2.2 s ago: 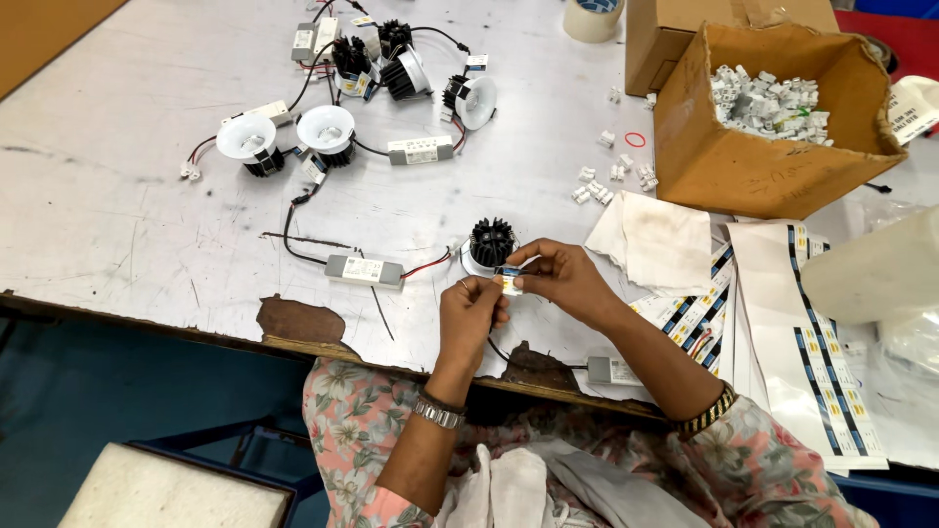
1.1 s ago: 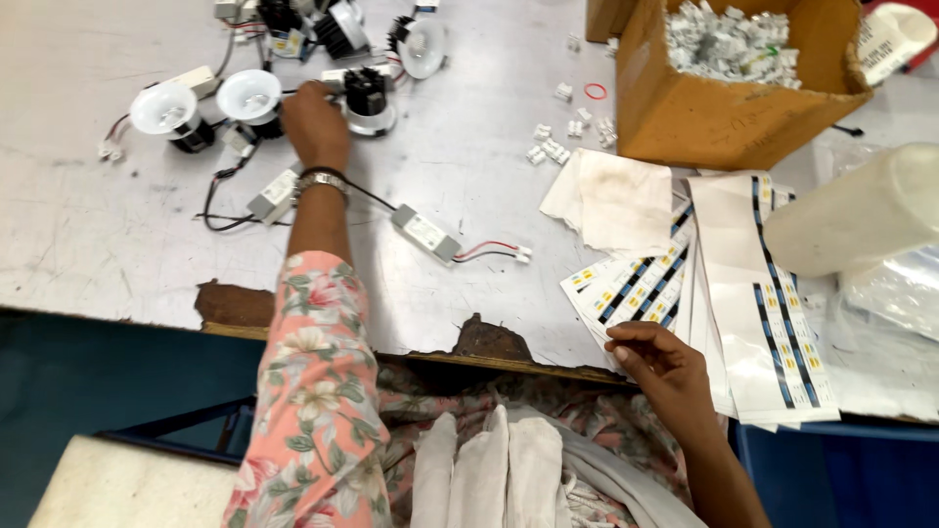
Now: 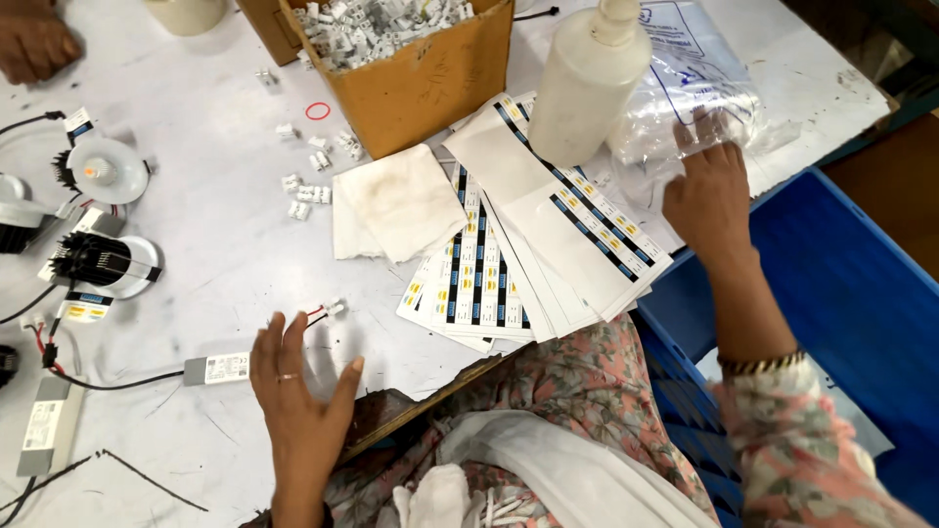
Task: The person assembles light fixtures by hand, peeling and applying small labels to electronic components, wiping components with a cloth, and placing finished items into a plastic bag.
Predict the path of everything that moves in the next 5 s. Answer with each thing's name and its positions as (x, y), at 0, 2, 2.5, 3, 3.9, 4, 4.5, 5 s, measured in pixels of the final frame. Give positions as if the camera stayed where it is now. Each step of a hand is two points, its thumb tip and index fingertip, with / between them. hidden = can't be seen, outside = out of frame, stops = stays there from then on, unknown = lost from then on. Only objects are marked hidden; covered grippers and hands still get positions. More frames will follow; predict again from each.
blue-printed pack of plastic bags: (682, 88) (645, 146) (646, 131) (637, 169) (621, 185) (621, 185) (621, 173) (671, 102)
left hand: (359, 367)/(302, 321) (283, 435)/(271, 398) (297, 421)/(265, 383) (135, 352)/(110, 332) outside outside (44, 407)/outside (225, 421)/(127, 432)
right hand: (680, 178)/(678, 128) (644, 93)/(647, 87) (659, 92)/(664, 90) (670, 171)/(672, 162) (635, 167)/(647, 155) (635, 168)/(648, 156) (637, 207)/(649, 193) (658, 178)/(669, 166)

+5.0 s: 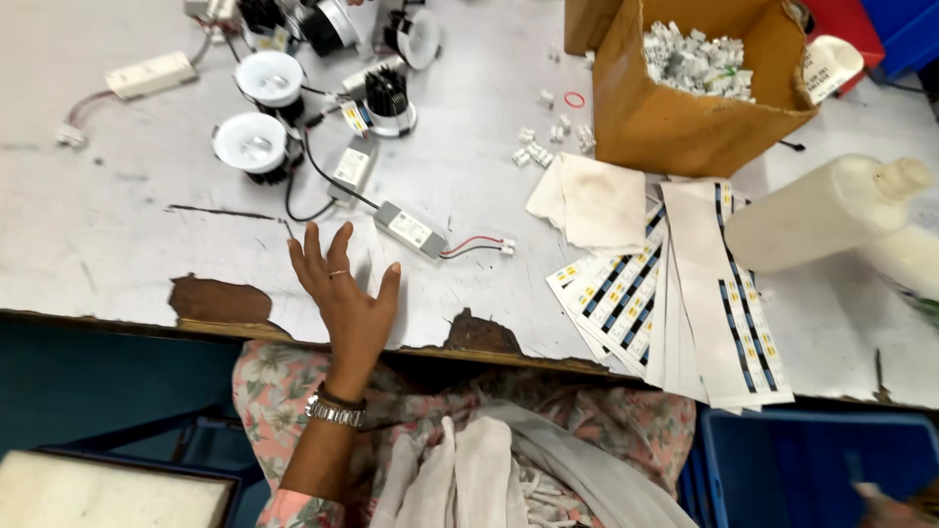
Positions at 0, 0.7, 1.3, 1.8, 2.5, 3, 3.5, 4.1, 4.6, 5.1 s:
blue-printed pack of plastic bags: (907, 257) (810, 239) (391, 300) (409, 291) (417, 289) (401, 305) (417, 280) (412, 290) (402, 291) (405, 284)
small clear plastic bag: hidden hidden hidden hidden hidden (576, 128) (413, 57) (383, 76) hidden hidden
left hand: (398, 269)/(347, 227) (406, 277)/(365, 236) (313, 297)/(355, 270) (319, 284)/(353, 258) (329, 286)/(361, 263) (327, 311)/(354, 288) (350, 296)/(370, 276) (340, 296)/(366, 273) stops
right hand: (832, 314)/(840, 311) (766, 307)/(766, 297) (498, 420)/(472, 373) (485, 361)/(445, 309) (490, 352)/(462, 321) (632, 48)/(627, 49) (474, 29)/(520, 33) (520, 343)/(470, 311) (444, 349)/(425, 289) (488, 344)/(479, 316)

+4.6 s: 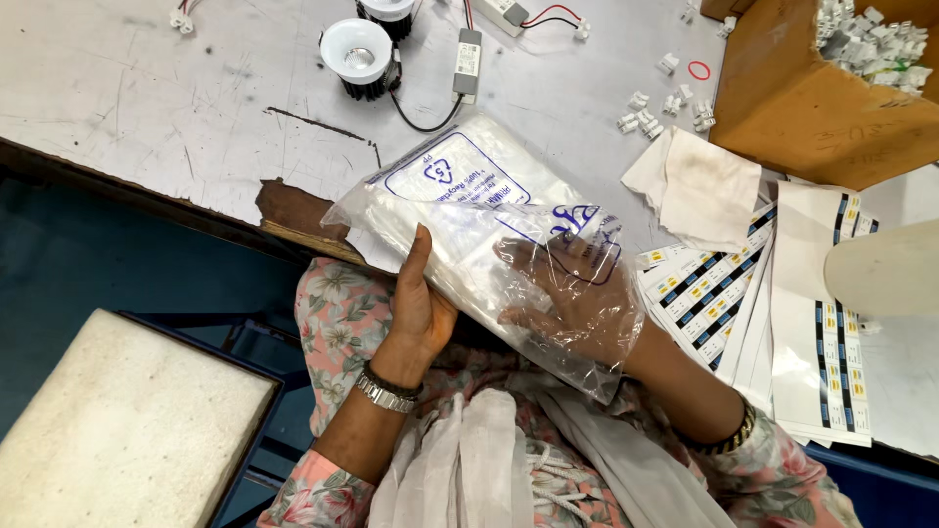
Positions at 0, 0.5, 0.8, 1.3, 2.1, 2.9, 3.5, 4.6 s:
blue-printed pack of plastic bags: (484, 242) (488, 236) (487, 244) (501, 245) (487, 235) (479, 234) (492, 247) (507, 244)
small clear plastic bag: hidden hidden (639, 346) (612, 2) hidden hidden hidden hidden
right hand: (517, 310)/(511, 244) (561, 315)/(562, 284) (661, 374)/(690, 359) outside (633, 341)/(580, 296) (507, 239)/(480, 218) (549, 316)/(533, 292) outside

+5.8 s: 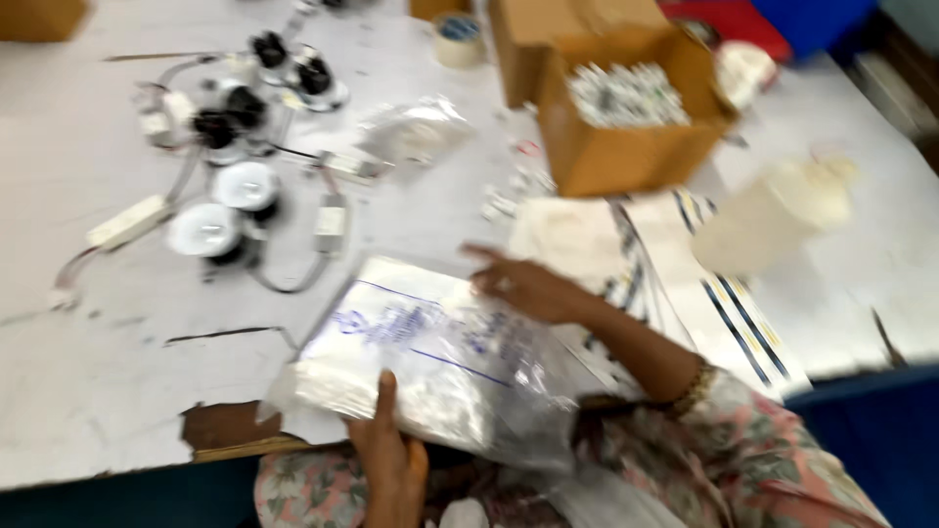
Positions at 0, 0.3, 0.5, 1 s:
blue-printed pack of plastic bags: (425, 359) (454, 393) (592, 388) outside
left hand: (390, 381)/(357, 367) (415, 415)/(401, 381) (547, 418)/(526, 358) outside/(902, 478)
right hand: (477, 289)/(466, 252) (532, 345)/(508, 263) (795, 498)/(666, 375) outside

